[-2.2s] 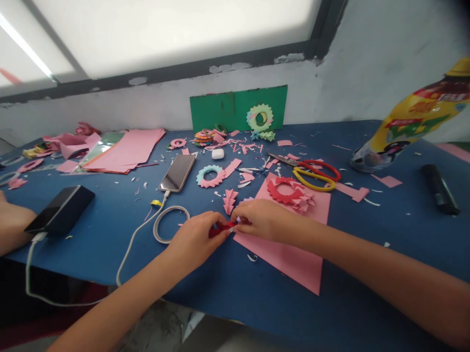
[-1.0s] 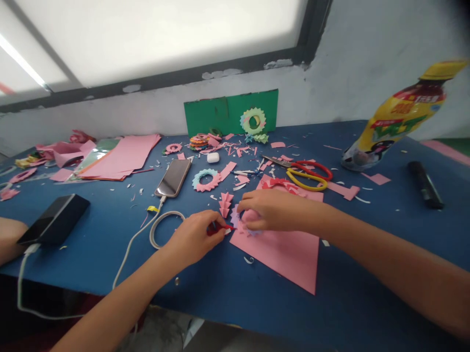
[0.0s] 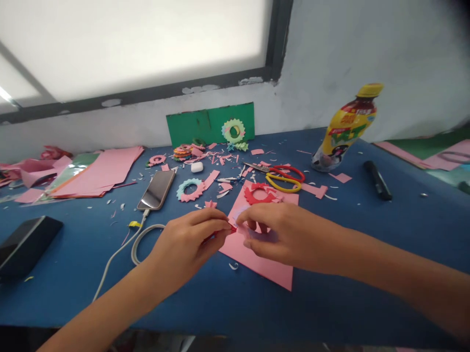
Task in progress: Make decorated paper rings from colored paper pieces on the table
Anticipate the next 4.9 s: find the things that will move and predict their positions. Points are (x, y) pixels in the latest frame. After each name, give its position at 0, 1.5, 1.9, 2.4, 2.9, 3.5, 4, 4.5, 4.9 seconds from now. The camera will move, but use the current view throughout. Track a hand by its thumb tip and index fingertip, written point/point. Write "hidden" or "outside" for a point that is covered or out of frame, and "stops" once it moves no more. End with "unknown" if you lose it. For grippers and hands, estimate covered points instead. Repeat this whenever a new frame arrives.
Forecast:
red folded paper strip: (228, 230) (227, 222) (229, 221) (231, 217) (233, 220) (231, 230) stops
left hand: (225, 232)/(233, 234) (226, 227)/(227, 220) (225, 225)/(225, 221) (225, 216)/(225, 212) (232, 225)/(232, 219) (232, 227)/(232, 222) stops
right hand: (250, 238)/(240, 232) (241, 221)/(242, 226) (244, 219)/(246, 225) (244, 216)/(245, 221) (240, 224)/(239, 227) (243, 228)/(237, 232) (244, 232)/(236, 232) (246, 228)/(236, 233) (240, 229)/(240, 236)

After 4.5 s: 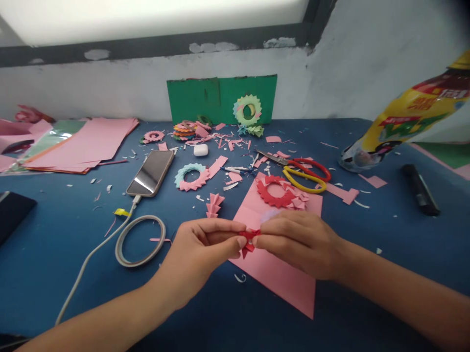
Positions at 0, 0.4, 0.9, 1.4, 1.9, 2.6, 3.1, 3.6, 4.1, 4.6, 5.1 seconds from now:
red folded paper strip: (248, 241) (246, 243) (246, 238) (246, 242) (245, 240) (245, 234) (246, 227) (250, 228) (248, 225) (247, 224) (252, 229)
white tape backing strip: hidden hidden hidden hidden hidden (258, 238) (274, 228) (335, 257) stops
left hand: (250, 240)/(249, 230) (253, 240)/(249, 230) (252, 237)/(247, 226) (253, 238)/(249, 229) (251, 236)/(249, 227) (244, 229)/(239, 221) (238, 220)/(233, 216) (239, 221)/(234, 216) (236, 221)/(233, 214) (234, 219)/(233, 211) (239, 221)/(234, 219)
right hand: (272, 244)/(254, 246) (259, 241)/(255, 247) (260, 236)/(255, 242) (254, 238)/(255, 243) (255, 237)/(254, 242) (277, 233)/(274, 244) (298, 226)/(301, 233) (282, 208)/(284, 211) (272, 227)/(270, 228) (273, 227)/(269, 233) (281, 242)/(280, 247)

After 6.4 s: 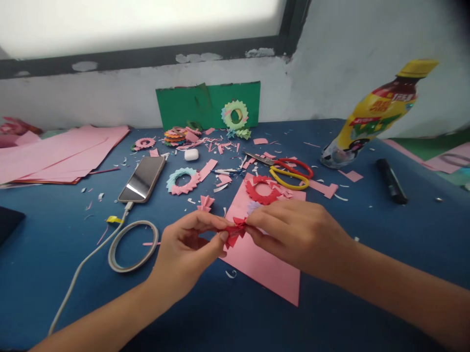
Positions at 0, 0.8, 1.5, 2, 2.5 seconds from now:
lavender and pink paper ring: (254, 208) (254, 208) (262, 221) (267, 228) (272, 213)
left hand: (230, 233)/(228, 230) (232, 230)/(230, 227) (234, 235)/(234, 232) (226, 225)/(226, 222) (221, 221)/(223, 224)
right hand: (255, 222)/(252, 230) (253, 226)/(246, 231) (240, 228)/(246, 229) (271, 245)/(268, 222) (274, 209)/(265, 207)

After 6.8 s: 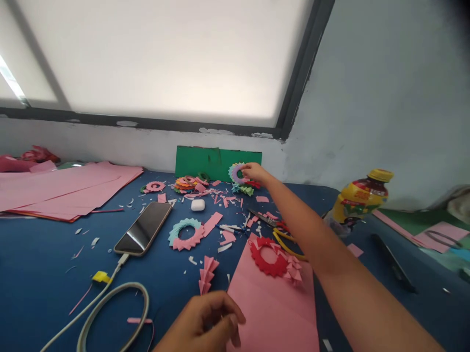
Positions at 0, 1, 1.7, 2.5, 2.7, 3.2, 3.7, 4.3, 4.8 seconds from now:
pink folded paper strip: (208, 274) (225, 278) (262, 331) (261, 325) (277, 316) (272, 309) (279, 301) hidden hidden
blue and pink paper ring with red string: (187, 234) (187, 234) (187, 234) (187, 234) (187, 234) (204, 215) (270, 261) (283, 280) (283, 291)
left hand: (248, 317)/(246, 330) (225, 295)/(224, 276) (252, 347)/(265, 336) (258, 346)/(257, 306) (211, 271)/(209, 258) (202, 223)/(205, 227) (264, 280)/(267, 280) (282, 317)/(281, 309) (290, 342)/(288, 325)
right hand: (236, 167)/(236, 167) (291, 291)/(283, 283) (275, 341)/(259, 324) (270, 344)/(259, 312) (280, 326)/(268, 300) (280, 322)/(272, 304) (286, 307)/(283, 297) (296, 329)/(286, 298) (302, 343)/(293, 317)

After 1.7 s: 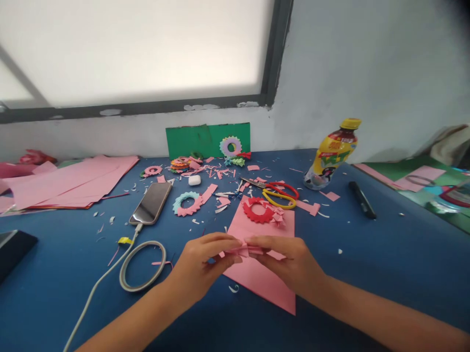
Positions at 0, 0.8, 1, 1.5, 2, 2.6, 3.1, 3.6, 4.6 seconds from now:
pink folded paper strip: (245, 249) (247, 249) (259, 243) (256, 241) (262, 235) hidden hidden (269, 235) (269, 235)
blue and pink paper ring with red string: (187, 203) (187, 203) (187, 203) (196, 183) (249, 205) (260, 217) (259, 223) (274, 299) (255, 224)
left hand: (238, 258)/(246, 250) (243, 258)/(244, 239) (207, 223)/(206, 217) (192, 185)/(198, 192) (242, 214)/(245, 215) (256, 236)/(257, 233) (261, 248)/(260, 239) (256, 262)/(272, 268) (260, 247)/(249, 237)
right hand: (254, 254)/(243, 246) (252, 257)/(246, 243) (259, 245)/(252, 235) (259, 244)/(257, 239) (264, 236)/(265, 232) (266, 241)/(263, 228) (269, 247)/(266, 237) (294, 278)/(277, 277) (273, 244)/(263, 237)

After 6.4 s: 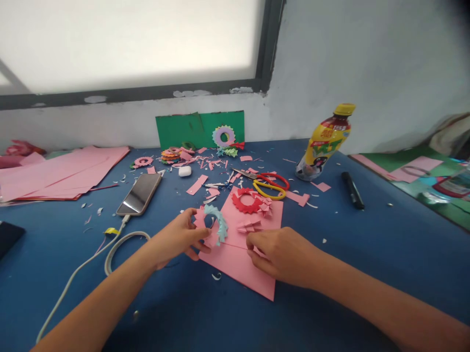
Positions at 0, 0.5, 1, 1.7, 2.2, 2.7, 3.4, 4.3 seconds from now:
left hand: (217, 230)/(206, 214) (226, 252)/(234, 249) (231, 244)/(234, 249) (232, 237)/(236, 243) (234, 238)/(238, 242) (234, 236)/(237, 241) (235, 234)/(237, 238) (235, 233)/(238, 236)
right hand: (254, 250)/(255, 254) (259, 223)/(255, 219) (263, 243)/(263, 240) (257, 257)/(264, 256) (252, 250)/(251, 251) (246, 244)/(246, 240) (266, 234)/(271, 240) (253, 231)/(259, 226)

